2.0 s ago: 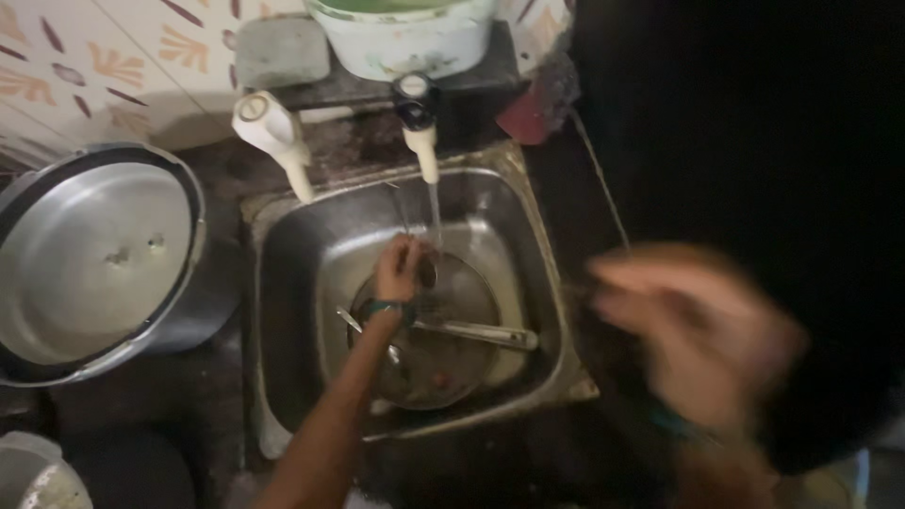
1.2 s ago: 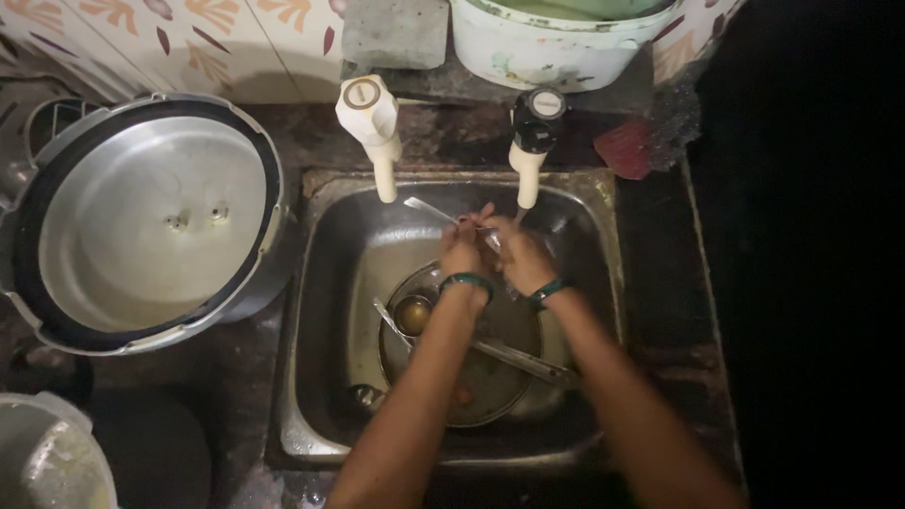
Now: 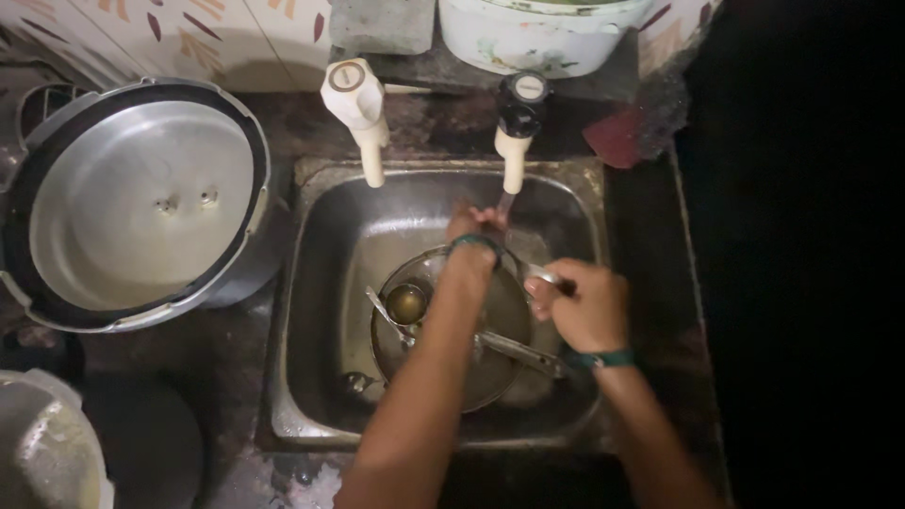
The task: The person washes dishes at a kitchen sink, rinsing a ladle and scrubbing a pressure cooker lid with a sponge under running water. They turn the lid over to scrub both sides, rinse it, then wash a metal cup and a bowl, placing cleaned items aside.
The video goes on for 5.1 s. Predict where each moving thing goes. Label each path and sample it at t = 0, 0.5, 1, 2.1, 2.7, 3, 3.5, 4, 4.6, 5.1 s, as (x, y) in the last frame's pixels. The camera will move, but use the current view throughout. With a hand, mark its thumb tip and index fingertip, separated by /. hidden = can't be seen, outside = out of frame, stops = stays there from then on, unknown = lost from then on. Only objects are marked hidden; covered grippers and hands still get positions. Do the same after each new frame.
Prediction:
steel spoon: (526, 269) (630, 427) outside hidden hidden hidden hidden hidden hidden hidden
steel spoon: (389, 315) (389, 315) hidden hidden (487, 275) (510, 236) (585, 267) (652, 441) outside hidden
steel spoon: (362, 382) (362, 382) (362, 382) (362, 382) (362, 382) (362, 382) (362, 382) (411, 332) (466, 275) (492, 208)
left hand: (463, 185)/(478, 195) (548, 327)/(551, 324) (477, 298)/(483, 290) (464, 308)/(466, 294) (493, 213)/(503, 238) (508, 229)/(511, 220) (387, 320)/(383, 323) (318, 341)/(317, 333) (403, 240)/(406, 230) (492, 196)/(494, 202)
right hand: (531, 282)/(532, 277) outside outside (731, 345)/(727, 326) (497, 203)/(505, 216) (506, 205)/(510, 213) (619, 229)/(629, 234) outside (688, 506)/(687, 504) outside

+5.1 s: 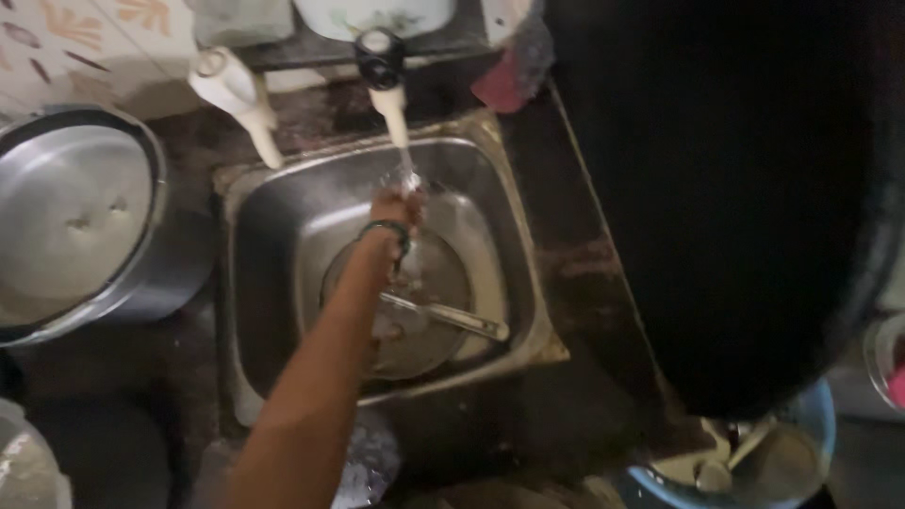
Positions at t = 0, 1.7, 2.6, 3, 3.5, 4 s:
pressure cooker lid: (59, 226) (59, 226) (59, 226) (28, 216) outside (333, 300)
green plastic soap tub: (376, 17) (376, 17) (376, 17) (376, 17) (376, 17) outside
black tap knob: (378, 54) (367, 50) (360, 60) stops
left hand: (421, 185)/(424, 190) (396, 53)/(343, 15) (336, 289)/(308, 250) (190, 273)/(144, 248) (130, 311)/(103, 287) (364, 354)/(349, 349)

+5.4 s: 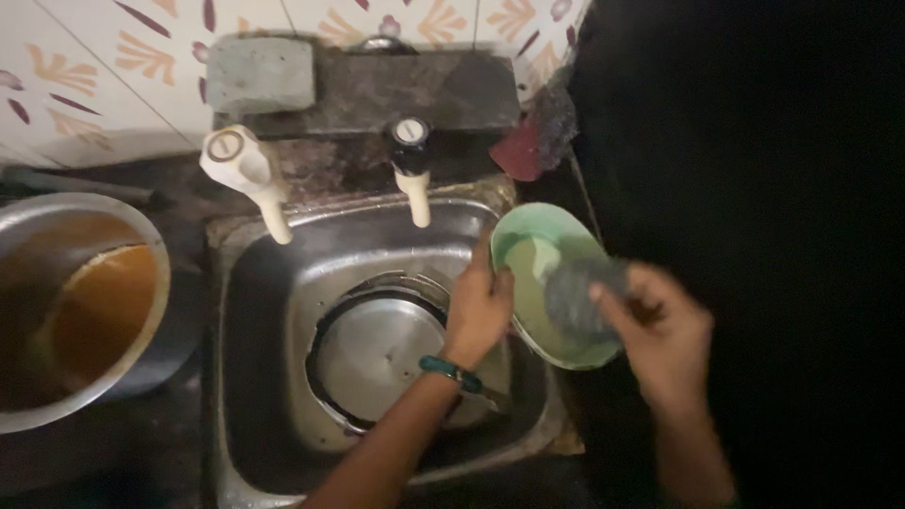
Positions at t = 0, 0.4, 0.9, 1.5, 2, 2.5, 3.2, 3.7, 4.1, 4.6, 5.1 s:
pressure cooker lid: (385, 356) (385, 356) (385, 356) (385, 356) (385, 356) (385, 356) (388, 359) (375, 344) (373, 348) (380, 324) (376, 335)
green plastic soap tub: (557, 283) (566, 274) (561, 257) (572, 252) stops
dark green scouring pad: (583, 297) (536, 242) (561, 286) (492, 312) (450, 286) (443, 261) (624, 177) (617, 194) (486, 280) (369, 356) (360, 350)
black pressure cooker whistle: hidden hidden hidden hidden hidden hidden hidden (420, 374) (423, 343) (427, 315) (420, 319)
black tap knob: (410, 141) (410, 141) (410, 141) (410, 141) (443, 128) (409, 139) stops
left hand: (508, 265)/(493, 219) (509, 251)/(504, 221) (509, 232)/(508, 210) (437, 195)/(437, 165) (466, 125)/(465, 136) (443, 188)/(417, 131) (395, 409)/(397, 402) (361, 342)/(348, 357) (323, 320)/(345, 342) (342, 310)/(353, 336) (328, 318)/(345, 340)
right hand: (591, 297)/(600, 275) (541, 245)/(533, 234) (576, 280)/(567, 276) (505, 293)/(493, 277) (443, 260)/(431, 248) (434, 215)/(427, 233) (580, 144)/(586, 181) (603, 142)/(601, 173) (391, 298)/(403, 277) (379, 350)/(374, 312) (418, 383)/(414, 347)

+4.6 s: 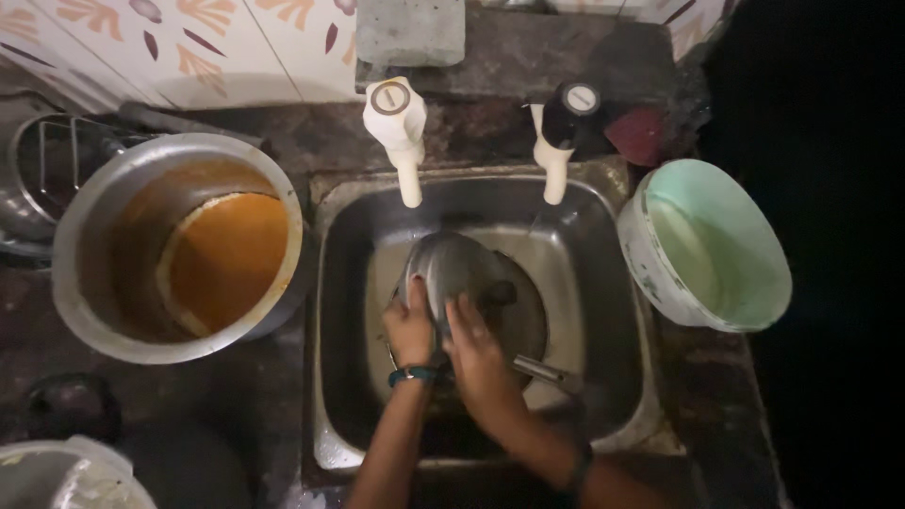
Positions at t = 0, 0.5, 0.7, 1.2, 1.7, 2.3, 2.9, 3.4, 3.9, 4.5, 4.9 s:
pressure cooker lid: (460, 297) (453, 307) (455, 309) (454, 303) (458, 303) (467, 301) (474, 301) (473, 304) (461, 298) (470, 287) (476, 284)
dark green scouring pad: (447, 328) (437, 320) (433, 317) (423, 309) (423, 286) (424, 259) (639, 65) stops
steel wool scrubber: (687, 113) hidden hidden hidden hidden hidden hidden (769, 70) (459, 329) (515, 298) (532, 285)
black pressure cooker whistle: (501, 293) (493, 296) (490, 292) (490, 295) (485, 294) (492, 288) (498, 282) (496, 286) (490, 276) (508, 260) (518, 258)
left hand: (419, 279)/(424, 305) (403, 285)/(415, 309) (401, 288)/(415, 315) (401, 292)/(409, 318) (396, 290)/(407, 316) (405, 265)/(409, 286) (412, 270)/(414, 290) (408, 276)/(413, 288) (400, 282)/(408, 291) (421, 283)/(443, 306) (430, 285)/(449, 297)
right hand: (458, 323)/(455, 285) (484, 359)/(483, 323) (507, 310)/(506, 293) (438, 330)/(437, 292) (472, 325)/(491, 307) (419, 237)/(434, 268) (723, 103)/(732, 127) (780, 69)/(798, 45) (465, 336)/(470, 308) (518, 294)/(514, 287) (531, 299)/(527, 289)

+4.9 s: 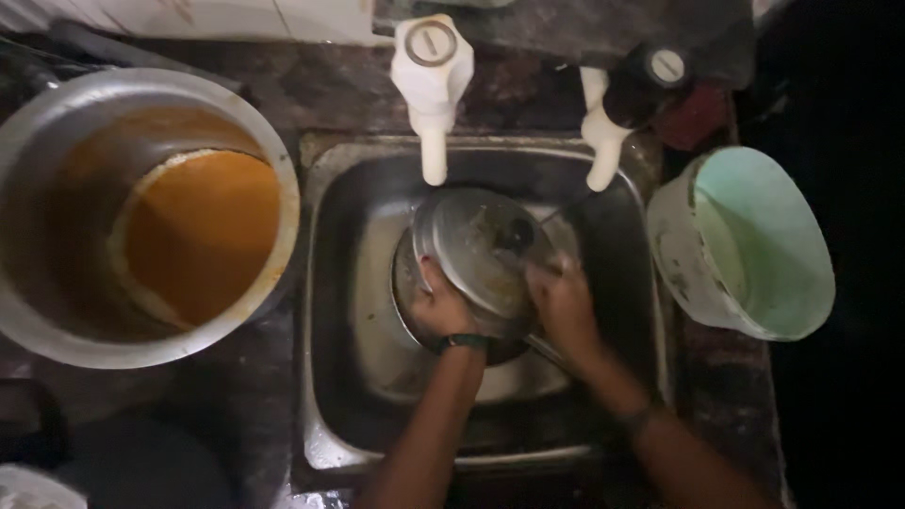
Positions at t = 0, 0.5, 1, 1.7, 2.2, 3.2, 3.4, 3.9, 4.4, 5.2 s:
steel wool scrubber: (537, 263) (484, 225) hidden hidden (523, 219) hidden hidden hidden hidden hidden
black pressure cooker whistle: (519, 232) (524, 229) (532, 231) (516, 236) (514, 235) (550, 276) (558, 285) stops
left hand: (424, 258)/(441, 270) (428, 254)/(441, 268) (428, 249)/(440, 271) (419, 252)/(432, 274) (412, 250)/(425, 276) (403, 244)/(411, 259) (404, 247)/(412, 259) (403, 255)/(411, 265) (405, 255)/(416, 275) (408, 250)/(412, 252)
right hand: (530, 276)/(526, 265) (482, 251)/(474, 226) (485, 214)/(485, 217) (486, 275)/(480, 244) (490, 243)/(515, 206) (519, 237)/(524, 220) (494, 277)/(496, 262) (514, 271)/(505, 262) (508, 289)/(498, 257) (430, 236)/(421, 202)

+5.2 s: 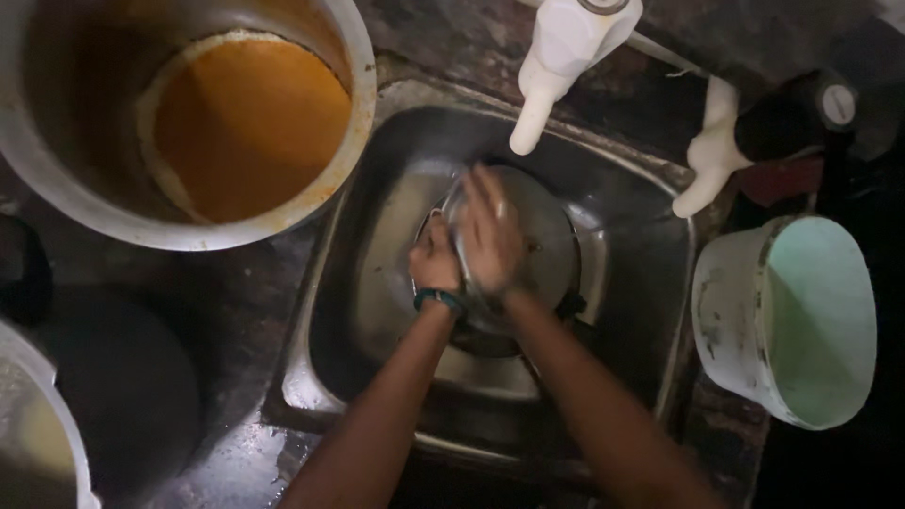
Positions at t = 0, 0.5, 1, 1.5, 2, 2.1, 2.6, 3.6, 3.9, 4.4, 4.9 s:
pressure cooker lid: (512, 247) (509, 247) (507, 242) (505, 242) (507, 243) (505, 240) (504, 247) (503, 245) (508, 252) (512, 268) (479, 264)
left hand: (437, 216)/(438, 219) (437, 209)/(436, 236) (439, 206)/(436, 229) (442, 201)/(445, 232) (441, 198)/(440, 218) (443, 198)/(441, 222) (446, 207)/(449, 231) (438, 211)/(437, 237) (443, 211)/(443, 229) (478, 216)/(462, 240) (418, 219)/(415, 255)
right hand: (467, 210)/(469, 172) (542, 290)/(530, 256) (537, 273)/(521, 252) (531, 223)/(531, 222) (531, 221)/(517, 205) (541, 212)/(536, 188) (531, 199)/(532, 204) (538, 241)/(526, 219) (522, 287)/(528, 267) (565, 195)/(559, 189) (560, 287)/(564, 290)

